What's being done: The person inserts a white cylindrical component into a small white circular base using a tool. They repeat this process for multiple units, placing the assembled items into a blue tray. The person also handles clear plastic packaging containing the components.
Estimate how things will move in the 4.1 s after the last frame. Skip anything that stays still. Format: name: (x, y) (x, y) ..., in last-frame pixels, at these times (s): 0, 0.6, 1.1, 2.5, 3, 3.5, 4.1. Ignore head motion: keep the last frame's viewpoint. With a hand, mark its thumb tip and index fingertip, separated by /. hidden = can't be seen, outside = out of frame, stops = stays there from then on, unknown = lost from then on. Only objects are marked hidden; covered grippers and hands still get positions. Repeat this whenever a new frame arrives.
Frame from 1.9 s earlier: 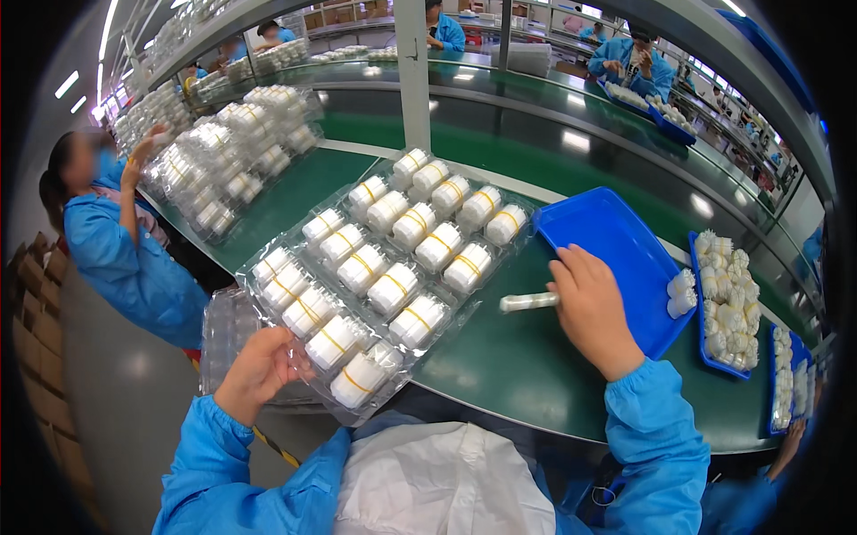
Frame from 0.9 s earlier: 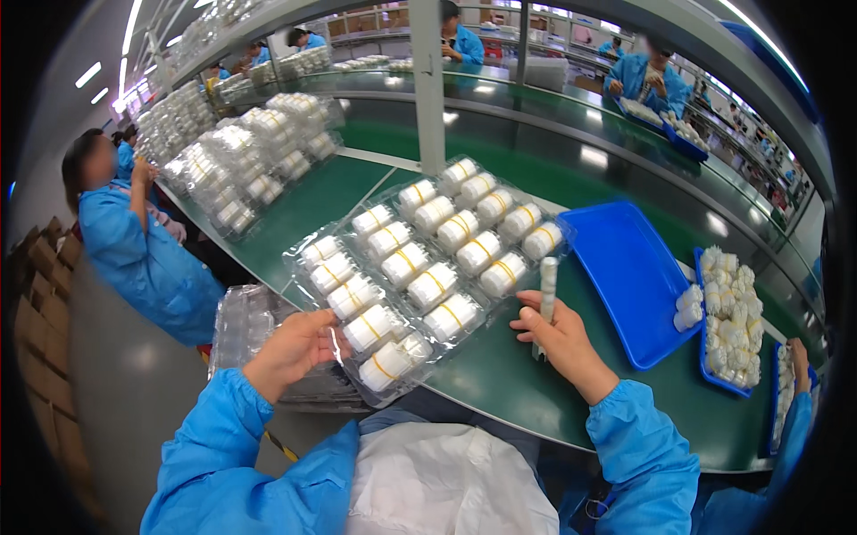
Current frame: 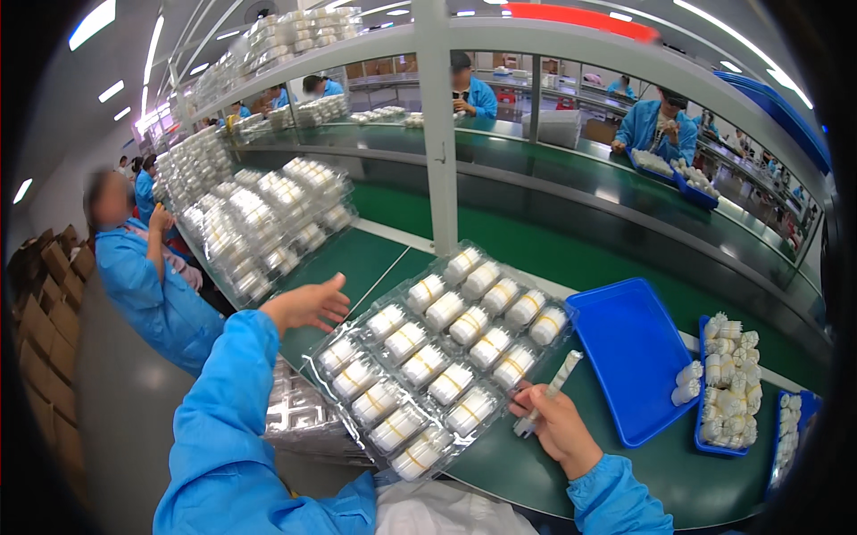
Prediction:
clear plastic tray filled with white bundles: (442, 354) (446, 358) (445, 356) (529, 291) (490, 345) (451, 367) (445, 363)
tape-wrapped metal hand tool: (550, 392) (559, 386) (570, 378) (658, 249) (632, 328) (586, 360) (596, 342)
left hand: (336, 278)/(342, 301) (377, 293)/(391, 314) (388, 301)/(393, 305) (469, 239)/(469, 230) (429, 287)/(436, 279) (393, 311)/(399, 303) (317, 342)/(311, 347)
right hand: (536, 391)/(521, 399) (543, 381)/(529, 386) (552, 372)/(540, 365) (632, 262)/(629, 251) (605, 332)/(605, 322) (556, 366)/(555, 355) (576, 354)/(576, 331)

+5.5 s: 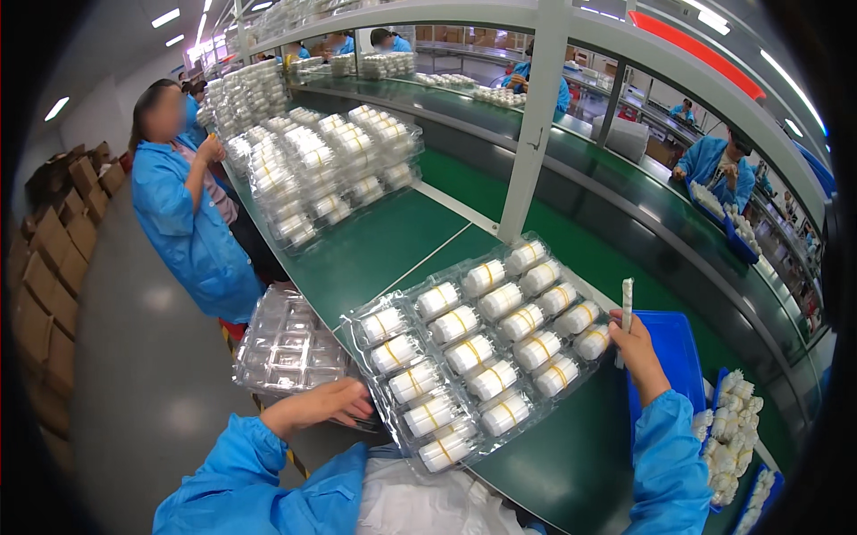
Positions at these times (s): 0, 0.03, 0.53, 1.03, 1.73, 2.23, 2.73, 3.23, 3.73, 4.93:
clear plastic tray filled with white bundles: (479, 348) (480, 348) (476, 348) (474, 347) (470, 344) (463, 346) (457, 351) (464, 348) (463, 352) (402, 307)
tape-wrapped metal hand tool: (625, 318) (626, 319) (623, 333) (630, 351) (626, 369) (616, 402) (605, 424) (580, 433) (596, 434) (570, 297)
left hand: (358, 381)/(365, 396) (361, 383)/(372, 398) (364, 363)/(378, 382) (342, 307)/(339, 313) (354, 265)/(366, 286) (348, 268)/(359, 277) (339, 289)/(344, 313) (323, 278)/(350, 294) (324, 279)/(342, 293) (294, 306)/(302, 295)
right hand: (611, 325)/(610, 313) (612, 325)/(610, 313) (608, 339)/(607, 326) (616, 349)/(609, 344) (613, 370)/(607, 363) (602, 408)/(597, 397) (590, 430)/(584, 413) (565, 438)/(559, 418) (581, 438)/(573, 417) (552, 294)/(550, 289)

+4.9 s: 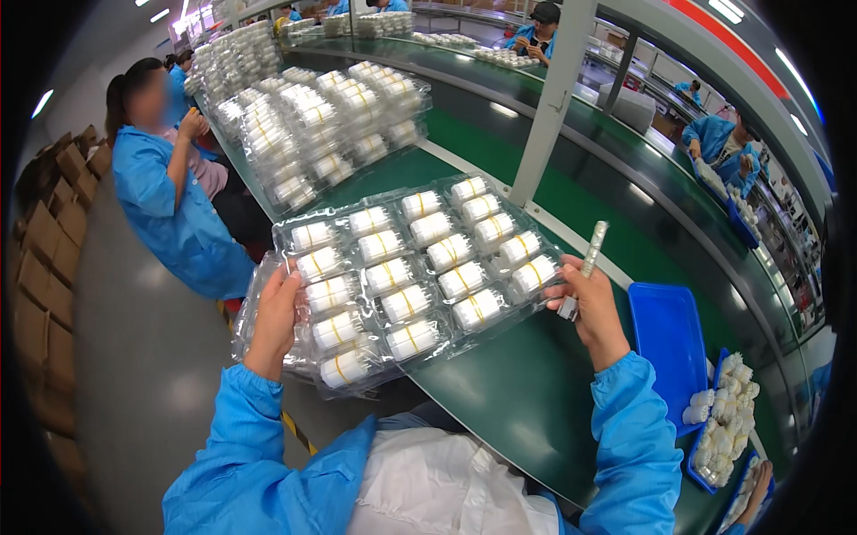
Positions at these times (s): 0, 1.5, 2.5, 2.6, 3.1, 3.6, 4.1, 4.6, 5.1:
clear plastic tray filled with white bundles: (412, 274) (331, 96) (316, 93) stops
clear plastic tray filled with white bundles: hidden (419, 285) (409, 274) (410, 269) (401, 247) (432, 284) (464, 263) (464, 253) (464, 253)
empty clear plastic tray: (252, 314) (252, 314) (252, 314) (252, 314) (252, 314) (252, 314) (252, 314) (299, 319) (296, 330)
tape-wrapped metal hand tool: (585, 267) (448, 57) hidden hidden hidden (508, 419) (522, 386) (536, 370) (533, 370)
left hand: (295, 275)/(303, 263) (238, 101)/(240, 104) (310, 278)/(298, 268) (312, 278)/(297, 269) (296, 245)/(294, 233) (317, 236)/(318, 219) (306, 308)/(304, 302) (331, 366)/(330, 360) (317, 346)/(313, 339)
right hand: (569, 265)/(564, 258) (430, 51)/(435, 56) (704, 533)/(718, 514) outside unknown

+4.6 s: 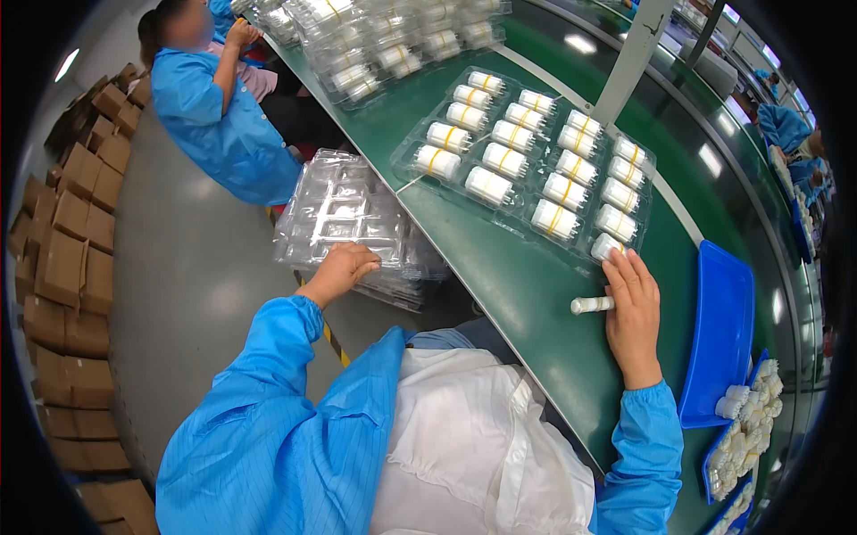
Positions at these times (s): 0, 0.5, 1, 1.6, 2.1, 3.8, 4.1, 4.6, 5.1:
empty clear plastic tray: (348, 214) (343, 221) (344, 226) (581, 110) (545, 154) stops
tape-wrapped metal hand tool: (597, 304) (595, 304) (592, 304) (576, 324) (574, 357) (718, 424) (673, 415) (727, 406) hidden
rubber-banded white cylindrical bundle: (738, 395) (738, 395) (738, 395) (738, 395) (738, 395) (713, 381) (647, 413) (635, 388) (650, 367)
left hand: (376, 268)/(375, 261) (364, 242)/(360, 234) (281, 272)/(277, 257) (561, 251)/(593, 233) (567, 235)/(574, 213) (704, 400)/(726, 384) (636, 412)/(667, 408) (625, 395)/(653, 385) (645, 382)/(669, 363)

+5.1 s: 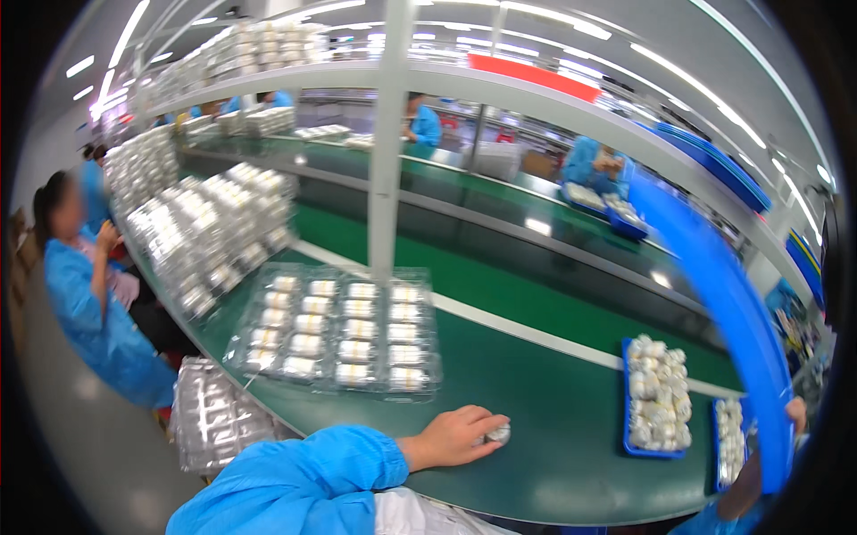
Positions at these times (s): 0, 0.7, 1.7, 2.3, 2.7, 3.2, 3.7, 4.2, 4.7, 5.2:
tape-wrapped metal hand tool: (698, 319) (780, 176) (650, 337) (605, 368) (609, 366) (544, 379) (479, 409) (571, 384) (537, 415) (526, 426)
empty blue tray: (723, 301) (721, 146) hidden hidden (731, 189) (731, 189) hidden hidden hidden hidden
blue tray heaped with white bundles: (656, 396) (656, 396) (656, 396) (661, 388) (652, 382) (603, 369) (515, 344) (511, 346) (515, 351) (515, 351)
rubber-banded white cylindrical bundle: (498, 432) (503, 438) (497, 407) (499, 410) (496, 410) (498, 433) (495, 433) (493, 417) (493, 404) (500, 394)
rubber-banded white cylindrical bundle: hidden (484, 440) (485, 417) (485, 418) (480, 419) (482, 440) (480, 431) (479, 422) (478, 412) (482, 411)
left hand: (497, 444)/(506, 421) (490, 447)/(498, 425) (476, 420)/(484, 397) (480, 424)/(488, 400) (489, 430)/(497, 407) (491, 452)/(504, 431) (490, 453)/(500, 433) (486, 437)/(493, 413) (474, 425)/(481, 396) (482, 423)/(487, 396)
right hand: (774, 421)/(784, 406) (770, 179)/(774, 176) (661, 346)/(663, 345) (620, 375)/(621, 374) (626, 374)/(626, 374) (566, 379)/(567, 379) (503, 396)/(508, 393) (540, 388)/(544, 390) (514, 413)/(518, 416) (504, 416)/(514, 406)

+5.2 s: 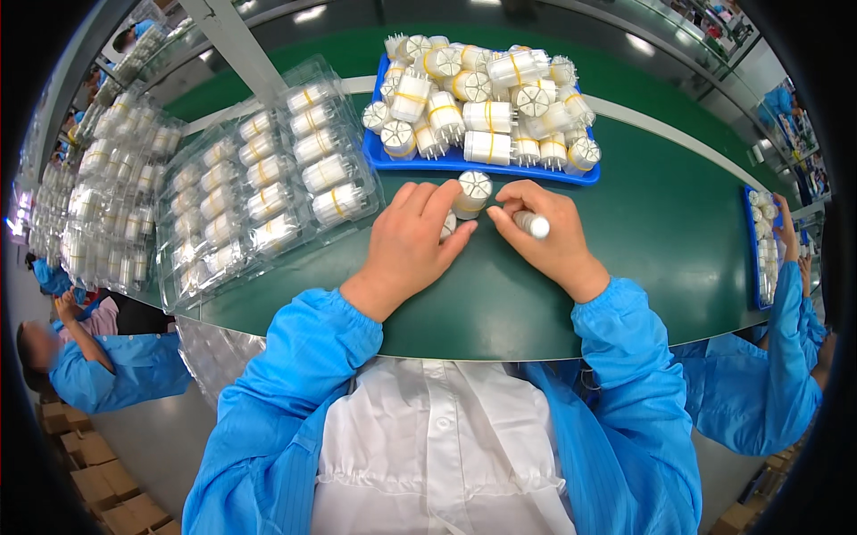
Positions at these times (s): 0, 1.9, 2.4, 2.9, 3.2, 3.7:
tape-wrapped metal hand tool: (529, 222) (563, 243) (576, 235) (579, 232) (568, 235) (573, 230)
rubber-banded white cylindrical bundle: (446, 225) (482, 258) stops
left hand: (465, 228)/(457, 189) (491, 283)/(490, 236) (492, 274)/(493, 228) (489, 275)/(491, 233) (493, 276)/(496, 230) (490, 277)/(498, 225)
right hand: (492, 213)/(502, 194) (513, 230)/(524, 253) (527, 215)/(538, 245) (524, 216)/(538, 247) (515, 220)/(530, 248) (524, 217)/(537, 246)

